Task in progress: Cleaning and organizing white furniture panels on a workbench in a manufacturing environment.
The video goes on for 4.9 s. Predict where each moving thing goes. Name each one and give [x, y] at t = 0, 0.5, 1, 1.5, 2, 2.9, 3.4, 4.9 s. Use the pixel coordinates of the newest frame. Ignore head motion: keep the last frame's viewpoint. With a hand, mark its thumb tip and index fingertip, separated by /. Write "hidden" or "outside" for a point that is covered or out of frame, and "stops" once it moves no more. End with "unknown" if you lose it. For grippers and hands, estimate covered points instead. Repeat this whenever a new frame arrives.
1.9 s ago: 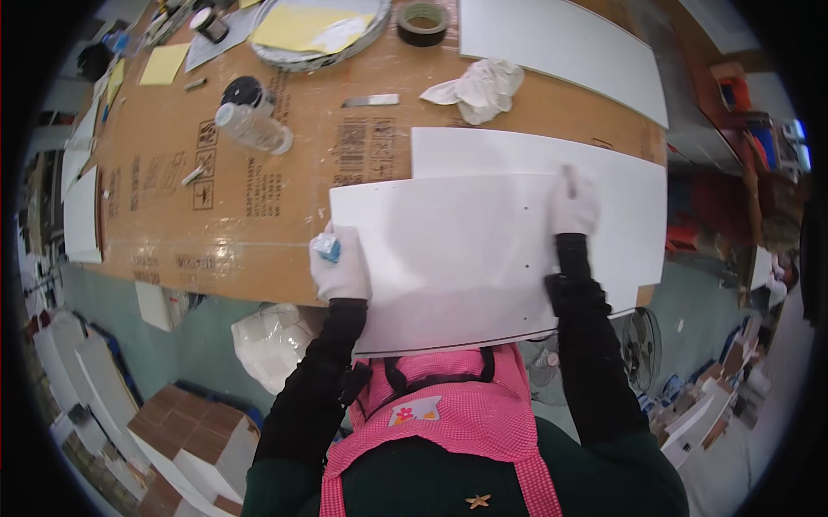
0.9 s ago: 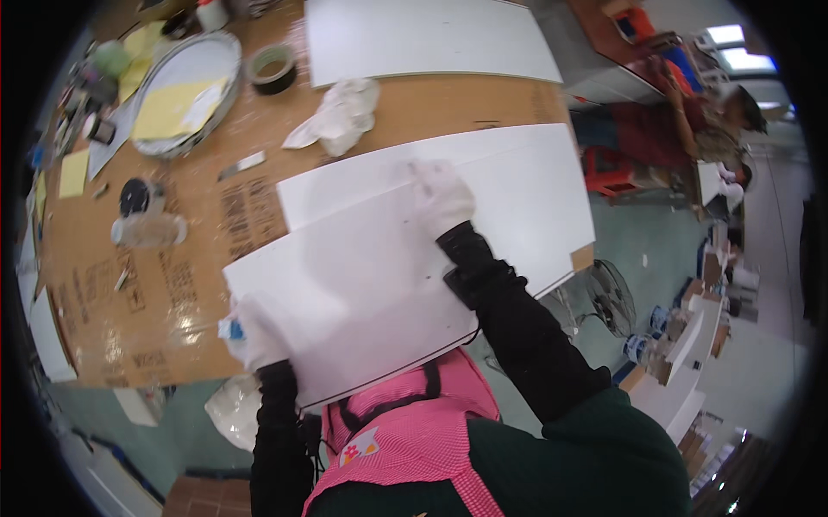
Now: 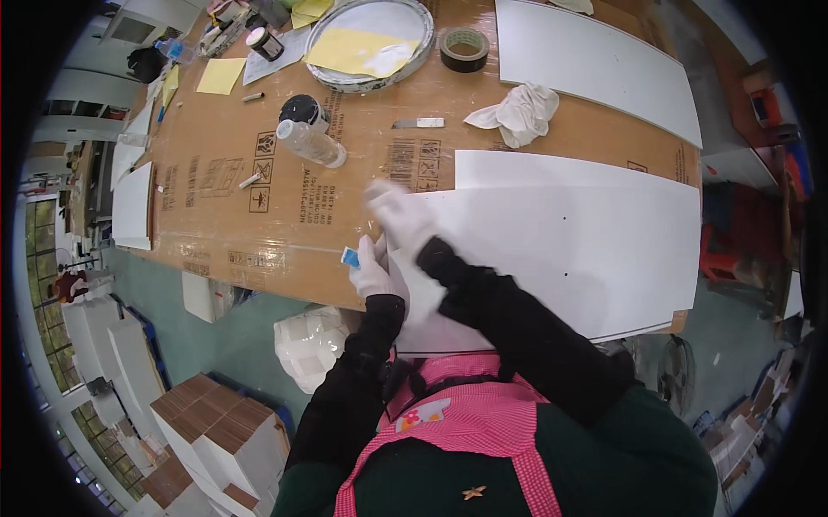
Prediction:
white panel with drilled holes: [550, 265] [504, 236] [504, 236] [504, 236] [535, 222] [546, 228] [528, 239] [512, 241]
black-handled scraper knife: [594, 200] [460, 192] [497, 193] [483, 183] stops
small blue and white block: [351, 258] [330, 261] [346, 228] [366, 224] [374, 156] [428, 112] [427, 225] [381, 337]
left hand: [361, 237]/[374, 236] [344, 246]/[349, 248] [359, 227]/[363, 226] [382, 227]/[395, 225] [404, 261]/[405, 270] [402, 258]/[404, 277] [373, 234]/[405, 257] [398, 260]/[397, 273]
right hand: [381, 212]/[373, 204] [449, 173]/[444, 153] [492, 172]/[504, 172] [392, 226]/[359, 209] [376, 168]/[380, 151] [416, 120]/[427, 110] [436, 221]/[414, 208] [397, 346]/[386, 337]

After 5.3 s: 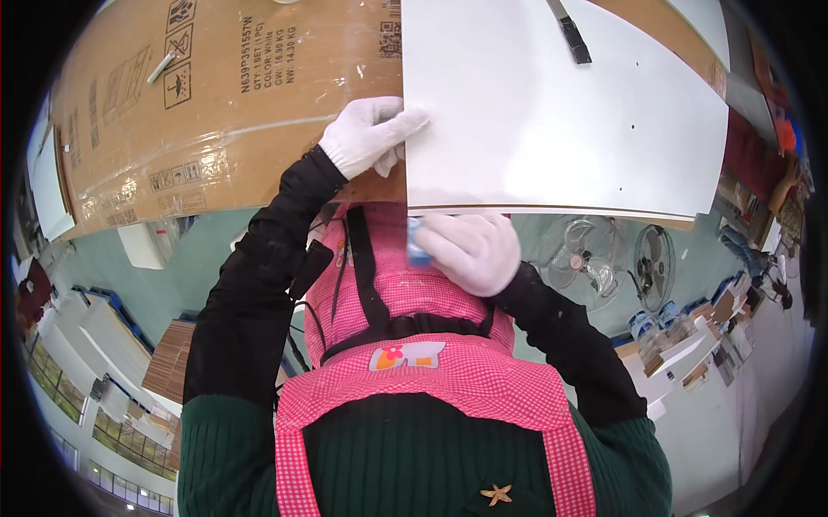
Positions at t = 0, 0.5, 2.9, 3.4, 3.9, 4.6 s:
white panel with drilled holes: [576, 116] [586, 123] [612, 116] [605, 108] stops
small blue and white block: [418, 242] [519, 237] [699, 143] [739, 134] [662, 1] outside
left hand: [428, 113]/[420, 132] [411, 114]/[405, 128] [467, 100]/[470, 43] [459, 100]/[452, 42] [473, 91]/[451, 38] [504, 102]/[474, 47]
right hand: [438, 252]/[429, 236] [512, 237]/[535, 223] [698, 156]/[701, 143] [740, 136]/[736, 128] [670, 5]/outside outside

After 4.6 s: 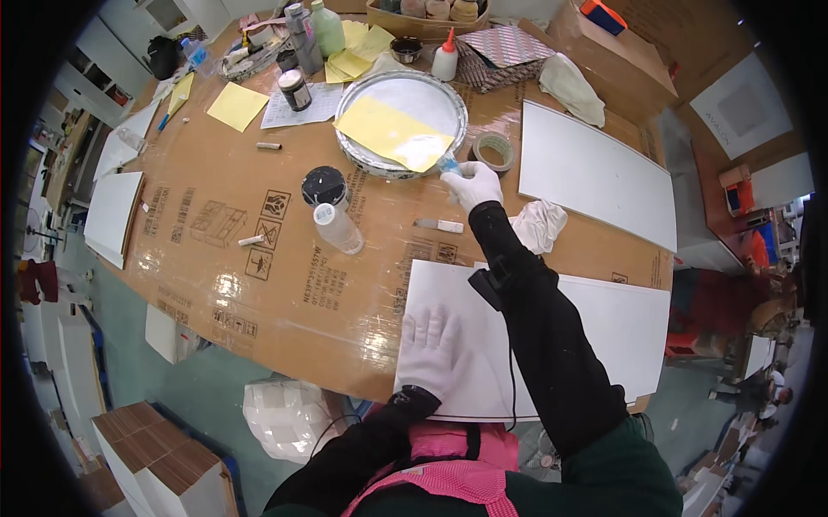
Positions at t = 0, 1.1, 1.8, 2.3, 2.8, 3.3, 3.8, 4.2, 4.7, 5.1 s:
white panel with drilled holes: [543, 343] [553, 353] [545, 356] [635, 377] [663, 380] [636, 329] [657, 215] [631, 190] [611, 176] [588, 176]
black-handled scraper knife: hidden [510, 284] [509, 435] hidden hidden hidden [685, 396] [693, 294] [679, 254] [668, 257]
small blue and white block: [449, 165] [431, 158] stops
crumpled white rag: [540, 225] [540, 225] [540, 225] [540, 225] [540, 225] [540, 225] [540, 225] [540, 225] [540, 225] [501, 233]
left hand: [465, 352]/[452, 316] [445, 277]/[441, 249] [455, 310]/[419, 293] [530, 444]/[516, 422] [666, 393]/[673, 381] [613, 300]/[621, 283] [650, 267]/[655, 256] [650, 229]/[650, 225] [634, 208]/[636, 208] [543, 228]/[529, 223]
right hand: [444, 175]/[455, 175] [501, 298]/[523, 296] [529, 426]/[523, 416] [619, 429]/[616, 415] [675, 429]/[677, 419] [701, 440]/[694, 428] [704, 379]/[690, 363] [698, 278]/[697, 279] [682, 239]/[680, 242] [671, 241]/[670, 246]

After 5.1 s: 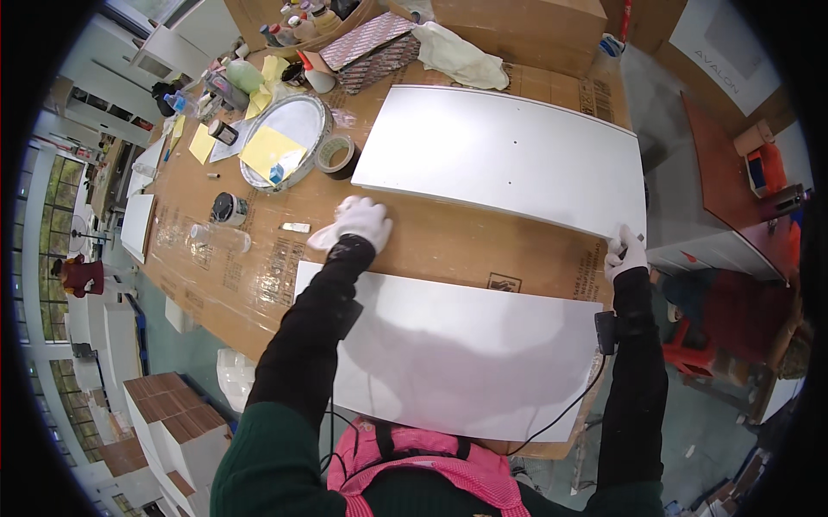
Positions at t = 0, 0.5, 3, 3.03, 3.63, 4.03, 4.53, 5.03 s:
white panel with drilled holes: [512, 153] [514, 155] [279, 509] [276, 510] outside outside stops
crumpled white rag: [339, 227] [323, 216] hidden hidden hidden hidden hidden hidden
left hand: [396, 219]/[386, 214] [383, 169]/[375, 175] outside outside outside outside outside outside
right hand: [629, 226]/[628, 234] [668, 220]/[661, 227] [300, 440]/[298, 426] [287, 442]/[286, 428] [210, 505]/[215, 499] outside outside outside

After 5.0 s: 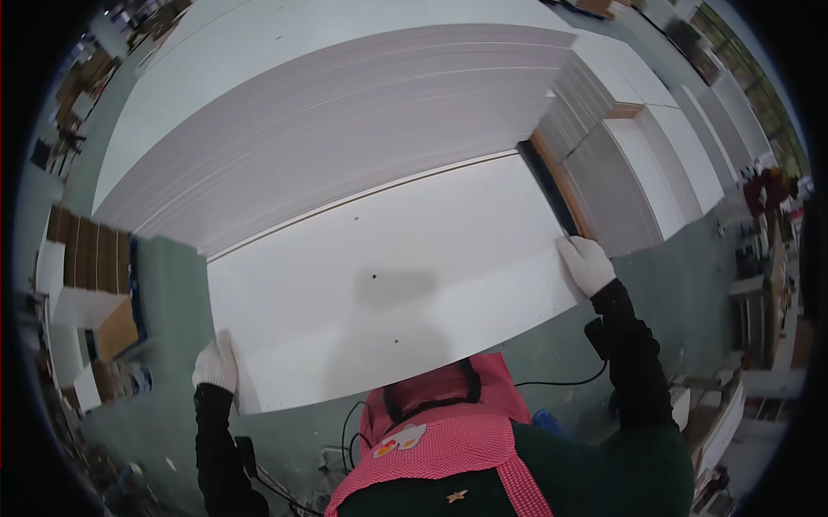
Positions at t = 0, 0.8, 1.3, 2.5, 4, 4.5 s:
white panel with drilled holes: [382, 284] [389, 274] [371, 276] [419, 241] hidden hidden
black-handled scraper knife: hidden hidden [584, 283] hidden outside outside
left hand: [225, 328]/[226, 339] [276, 408]/[222, 362] [260, 400]/[228, 368] [323, 339]/[335, 337] outside outside
right hand: [569, 242]/[572, 253] [578, 317]/[582, 285] [572, 311]/[578, 293] [557, 389]/[533, 391] outside outside

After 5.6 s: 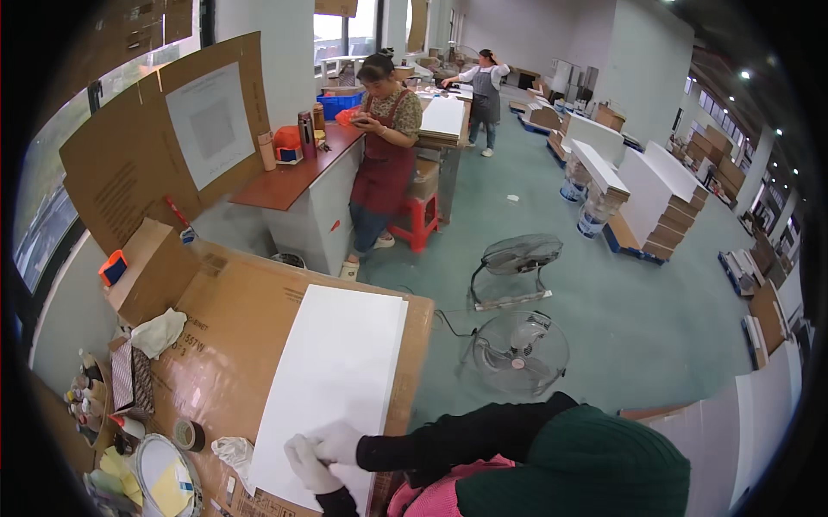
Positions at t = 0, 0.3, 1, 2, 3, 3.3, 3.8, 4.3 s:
white work glove: [336, 442] [293, 506] [267, 510] [267, 510] [267, 510] [267, 510] hidden hidden
white work glove: hidden hidden [324, 466] [244, 510] [244, 510] [244, 510] [244, 510] hidden
left hand: [277, 445]/[289, 447] [226, 494]/[222, 480] [295, 461]/[275, 447] outside [351, 452]/[347, 439] [382, 436]/[377, 425] [400, 451]/[401, 458] [416, 445]/[418, 446]
right hand: [308, 460]/[307, 461] [333, 504]/[321, 503] [268, 422]/[284, 450] [233, 464]/[238, 462] [329, 452]/[324, 453] unknown

